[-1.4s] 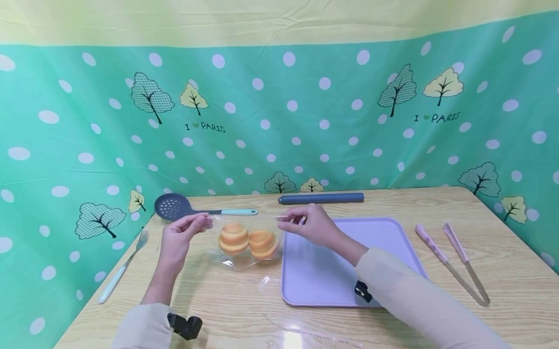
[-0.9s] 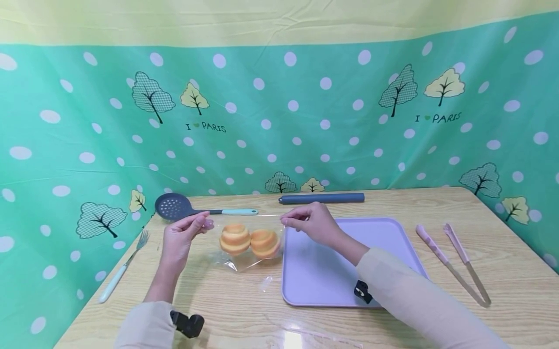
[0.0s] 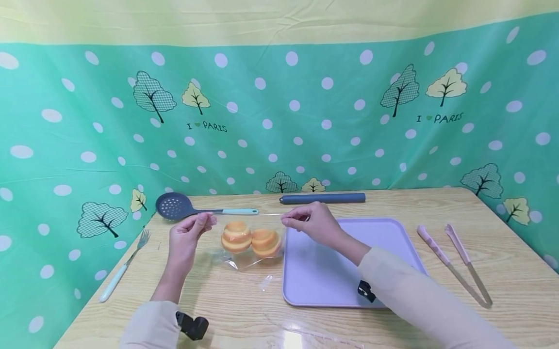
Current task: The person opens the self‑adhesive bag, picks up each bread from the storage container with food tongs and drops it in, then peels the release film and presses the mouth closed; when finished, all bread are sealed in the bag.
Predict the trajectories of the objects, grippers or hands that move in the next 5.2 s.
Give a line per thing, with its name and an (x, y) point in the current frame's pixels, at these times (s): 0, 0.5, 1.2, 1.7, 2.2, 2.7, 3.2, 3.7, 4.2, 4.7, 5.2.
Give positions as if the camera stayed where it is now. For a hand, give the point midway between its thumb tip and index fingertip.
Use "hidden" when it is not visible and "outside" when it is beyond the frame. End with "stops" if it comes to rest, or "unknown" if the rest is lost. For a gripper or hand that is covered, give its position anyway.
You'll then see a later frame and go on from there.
right hand: (279, 223) (268, 216) (215, 223) (210, 229) (224, 226) (247, 226) (265, 227) (279, 222) (282, 224) (281, 221) (280, 219)

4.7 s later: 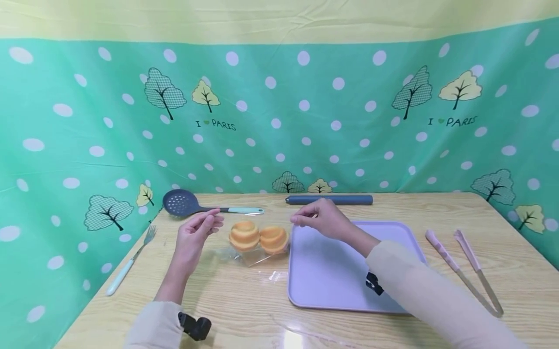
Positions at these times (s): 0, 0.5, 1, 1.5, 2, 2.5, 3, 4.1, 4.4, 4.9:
clear plastic bag with two bread rolls: (258, 240) (257, 239) (250, 238) (243, 268) (243, 263) (241, 262) (243, 262) stops
left hand: (211, 215) (211, 219) (199, 211) (196, 227) (207, 226) (208, 232) (219, 237) (231, 258) (227, 254) (226, 221)
right hand: (289, 221) (287, 219) (285, 217) (282, 236) (275, 229) (274, 235) (268, 262) (273, 265) (279, 244) (329, 214)

